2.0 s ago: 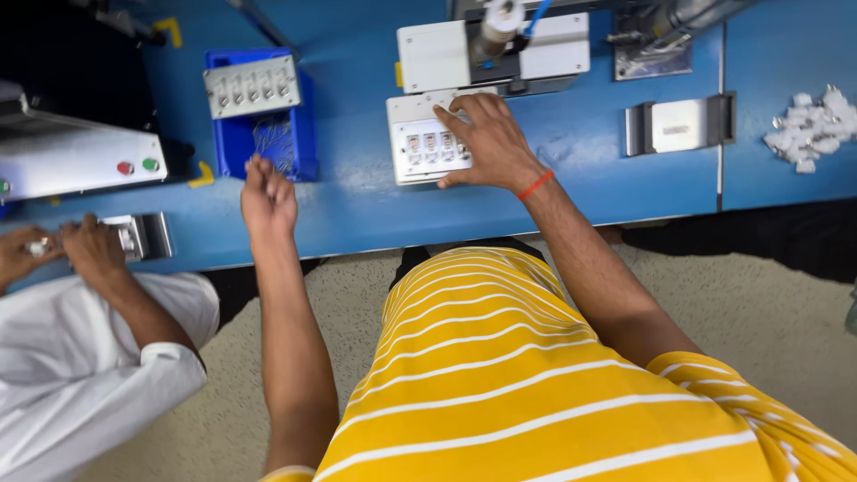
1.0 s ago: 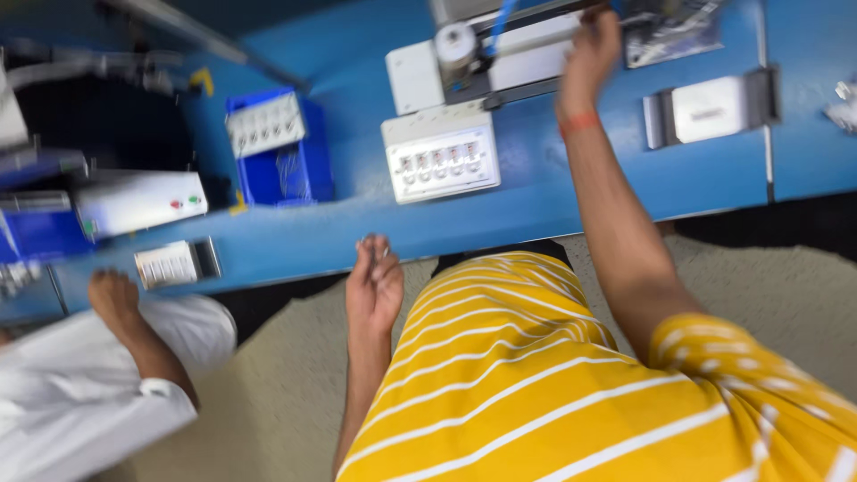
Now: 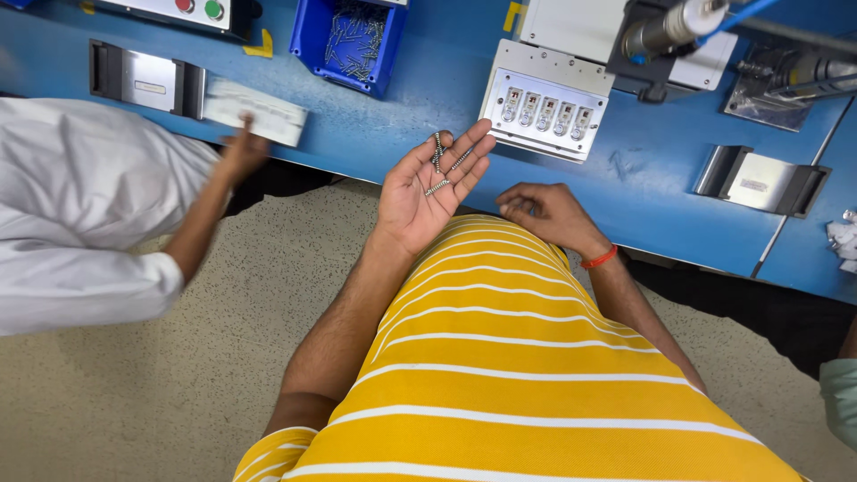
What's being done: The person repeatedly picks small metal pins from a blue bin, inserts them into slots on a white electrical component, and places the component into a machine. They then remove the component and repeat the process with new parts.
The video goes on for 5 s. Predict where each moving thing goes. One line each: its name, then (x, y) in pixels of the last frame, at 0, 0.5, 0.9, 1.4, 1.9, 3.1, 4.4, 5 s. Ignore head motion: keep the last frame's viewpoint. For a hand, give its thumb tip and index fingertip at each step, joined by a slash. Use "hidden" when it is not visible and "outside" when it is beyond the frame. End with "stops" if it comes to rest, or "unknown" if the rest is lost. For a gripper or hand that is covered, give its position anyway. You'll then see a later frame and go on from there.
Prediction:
empty white five-slot tray: (254, 111) (254, 111) (383, 120) (526, 168) (656, 215) (719, 233) stops
bunch of small metal pins: (441, 165) (410, 162) (391, 130) (367, 32) (366, 20) (465, 139) (493, 162) (528, 180)
left hand: (433, 139)/(447, 142) (397, 137)/(417, 136) (374, 119)/(403, 122) (348, 11)/(383, 11) outside/(372, 16) (458, 99)/(475, 114) (487, 146)/(507, 158) (527, 175)/(533, 180)
right hand: (508, 207)/(503, 199) (465, 197)/(466, 181) (421, 161)/(420, 129) (544, 212)/(556, 190) (662, 258)/(678, 234) (557, 189)/(569, 176) (501, 208)/(487, 195) (542, 184)/(551, 170)

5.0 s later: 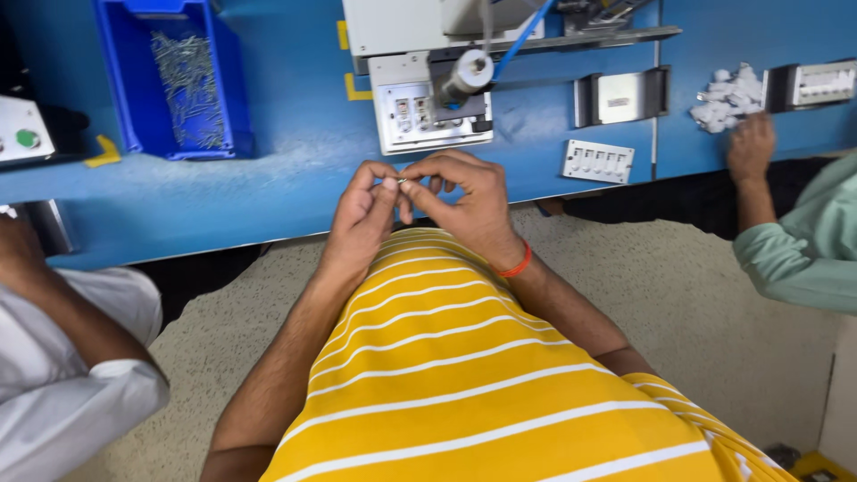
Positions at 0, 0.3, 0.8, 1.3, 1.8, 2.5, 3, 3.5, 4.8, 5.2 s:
bunch of small metal pins: (398, 185) (403, 174) (378, 182) (403, 185) (451, 180) (372, 209) (405, 185) (403, 192) (397, 180) (383, 166)
left hand: (394, 181)/(403, 183) (394, 168)/(404, 168) (373, 164)/(387, 177) (399, 174)/(410, 187) (456, 172)/(457, 187) (375, 201)/(375, 183) (411, 189)/(404, 154) (406, 198)/(396, 153) (392, 179)/(401, 189) (385, 173)/(393, 168)
right hand: (406, 186)/(406, 172) (419, 175)/(419, 165) (497, 109)/(500, 100) (479, 134)/(483, 121) (460, 185)/(465, 173) (485, 106)/(488, 98) (438, 180)/(436, 162) (410, 196)/(405, 181) (421, 147)/(415, 142) (425, 122)/(426, 111)

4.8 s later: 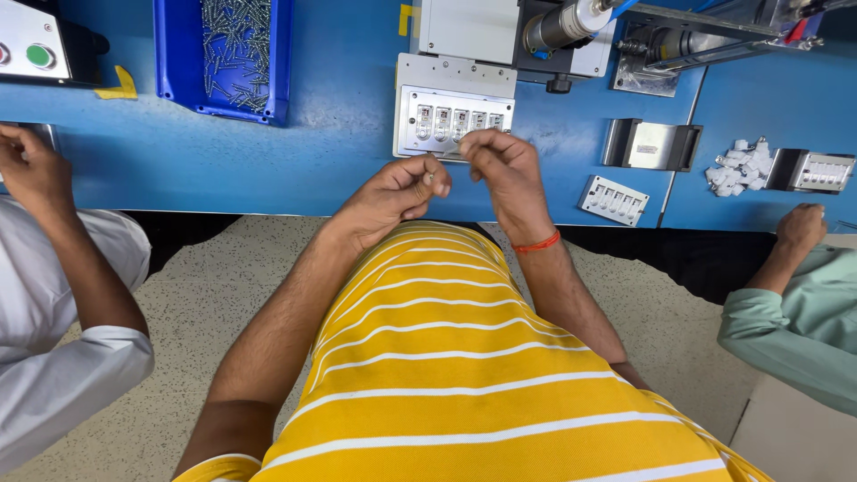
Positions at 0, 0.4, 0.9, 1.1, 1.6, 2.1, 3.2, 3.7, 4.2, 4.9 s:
white five-slot tray with components: (458, 125) (458, 125) (458, 125) (458, 125) (458, 125) (458, 125) (458, 125) (458, 125) (458, 125) (453, 106)
bunch of small metal pins: (439, 177) (423, 158) (422, 162) (423, 160) (430, 166) (434, 172) (390, 143) (423, 151) hidden hidden
left hand: (435, 174)/(440, 186) (424, 165)/(431, 162) (422, 172)/(425, 163) (422, 173)/(426, 163) (432, 175)/(435, 166) (434, 177)/(437, 171) (388, 147)/(396, 141) (424, 158)/(431, 155) (374, 145)/(384, 142) (353, 155)/(360, 153)
right hand: (467, 149)/(463, 143) (472, 125)/(477, 114) (469, 121)/(473, 111) (466, 119)/(470, 109) (435, 171)/(433, 154) (440, 173)/(439, 161) (449, 112)/(450, 104) (432, 156)/(431, 139) (433, 112)/(435, 102) (450, 144)/(450, 72)

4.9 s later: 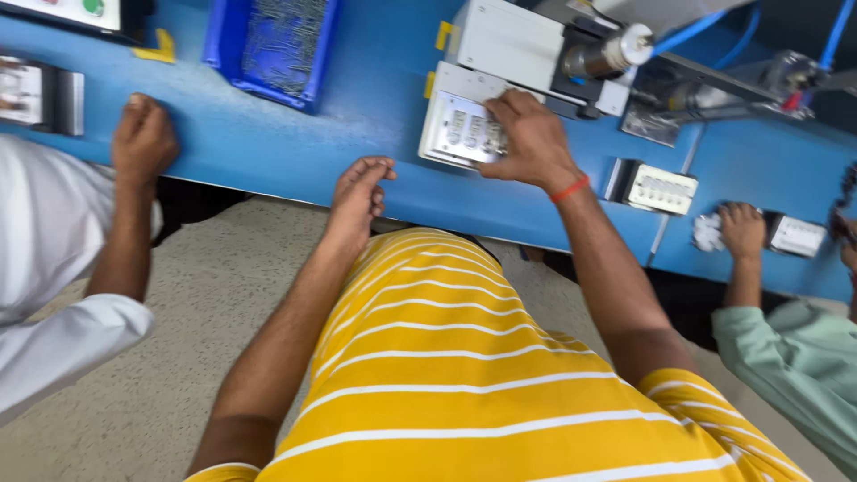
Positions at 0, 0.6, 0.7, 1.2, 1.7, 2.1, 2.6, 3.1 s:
white five-slot tray with components: (485, 134) (274, 13) (276, 13) (259, 15) (294, 8) stops
white five-slot tray with components: (662, 190) (662, 190) (662, 190) (662, 190) (662, 190) (644, 186) (572, 168) (487, 126)
left hand: (381, 166)/(387, 165) (328, 182)/(335, 178) (322, 185)/(329, 181) (328, 180)/(337, 177) (341, 191)/(346, 185) (385, 178)/(389, 175) (391, 182)/(389, 174) (395, 179)/(390, 169)
right hand: (476, 168)/(486, 103) (280, 57)/outside (282, 54)/outside (260, 49)/outside (452, 185)/(456, 182) (624, 197)/(641, 159) (545, 197)/(567, 128) (457, 154)/(468, 80)

